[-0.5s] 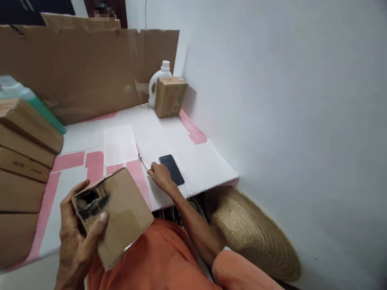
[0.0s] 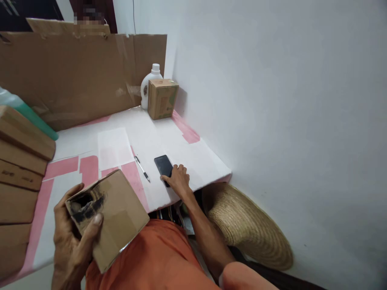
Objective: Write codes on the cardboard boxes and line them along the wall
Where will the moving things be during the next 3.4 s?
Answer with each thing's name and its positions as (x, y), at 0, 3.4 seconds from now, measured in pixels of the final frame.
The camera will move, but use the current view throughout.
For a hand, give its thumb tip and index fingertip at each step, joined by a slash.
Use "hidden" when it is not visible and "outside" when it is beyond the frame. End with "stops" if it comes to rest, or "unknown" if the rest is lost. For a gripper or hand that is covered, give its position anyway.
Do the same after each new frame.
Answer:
small plain cardboard box with blackened corner: (110, 219) (105, 195)
black smartphone: (164, 169) (174, 167)
left hand: (102, 207)/(78, 185) (72, 208)/(85, 202)
right hand: (163, 175)/(172, 168) (116, 207)/(115, 189)

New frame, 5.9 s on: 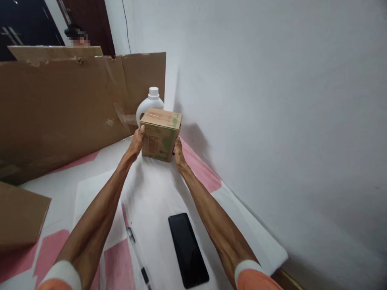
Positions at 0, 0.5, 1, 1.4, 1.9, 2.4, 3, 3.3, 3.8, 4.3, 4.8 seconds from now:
cardboard box with green print: (160, 135) outside outside hidden hidden hidden hidden hidden hidden hidden hidden
clear pen with black grip: (139, 258) (139, 258) (139, 258) (139, 258) (139, 258) (139, 258) (139, 258) (139, 258) (139, 258) (151, 245) outside
left hand: (142, 125)/(147, 128) outside outside outside unknown

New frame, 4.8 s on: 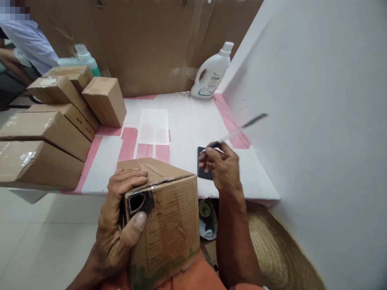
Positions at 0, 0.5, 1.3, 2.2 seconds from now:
cardboard box with green print: (161, 223) (158, 223) (144, 214) (148, 216)
clear pen with black grip: (233, 134) (258, 248) (182, 147) (189, 154)
left hand: (142, 210)/(143, 182) (152, 222)/(145, 181) (134, 201)/(117, 165) (133, 201)/(119, 163)
right hand: (204, 149)/(206, 152) (163, 224)/(160, 224) (184, 158)/(183, 159) (199, 165)/(205, 164)

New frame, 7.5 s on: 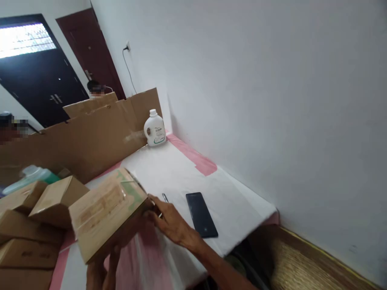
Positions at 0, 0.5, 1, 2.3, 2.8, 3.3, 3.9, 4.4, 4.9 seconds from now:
small plain cardboard box with blackened corner: (60, 201) (60, 201) (60, 201) (92, 238) (96, 267) (112, 277) (121, 287) (124, 278) (126, 266)
cardboard box with green print: (110, 214) (165, 138) stops
clear pen with black grip: (166, 199) (166, 199) (166, 199) (166, 199) (166, 199) (166, 199) (166, 199) (166, 199) (170, 209)
right hand: (143, 213)/(142, 202) (175, 139)/(176, 141) unknown

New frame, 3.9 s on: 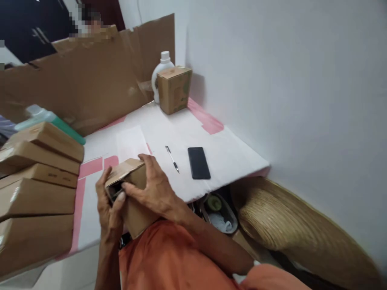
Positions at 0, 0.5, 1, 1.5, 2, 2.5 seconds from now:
small plain cardboard box with blackened corner: (134, 197) (137, 193) (137, 187) (138, 194) stops
clear pen with black grip: (172, 159) (172, 159) (173, 158) (167, 161) (168, 162) (188, 141)
left hand: (124, 190)/(109, 169) (122, 183)/(115, 168) (116, 176)/(111, 164) (129, 183)/(115, 168) unknown
right hand: (121, 185)/(134, 155) (124, 179)/(135, 153) (175, 168)/(176, 166) (138, 172)/(142, 170) (136, 175)/(137, 177) (154, 150)/(156, 154)

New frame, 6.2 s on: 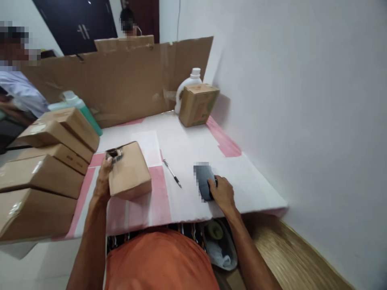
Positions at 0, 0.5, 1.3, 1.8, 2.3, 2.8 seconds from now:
small plain cardboard box with blackened corner: hidden (128, 176) (121, 177) (174, 125) (210, 110) (198, 114)
right hand: (210, 178)/(209, 178) (141, 194)/(143, 176) (147, 169)/(140, 173) (188, 144)/(185, 140) (217, 122)/(215, 123) (163, 159)/(162, 161)

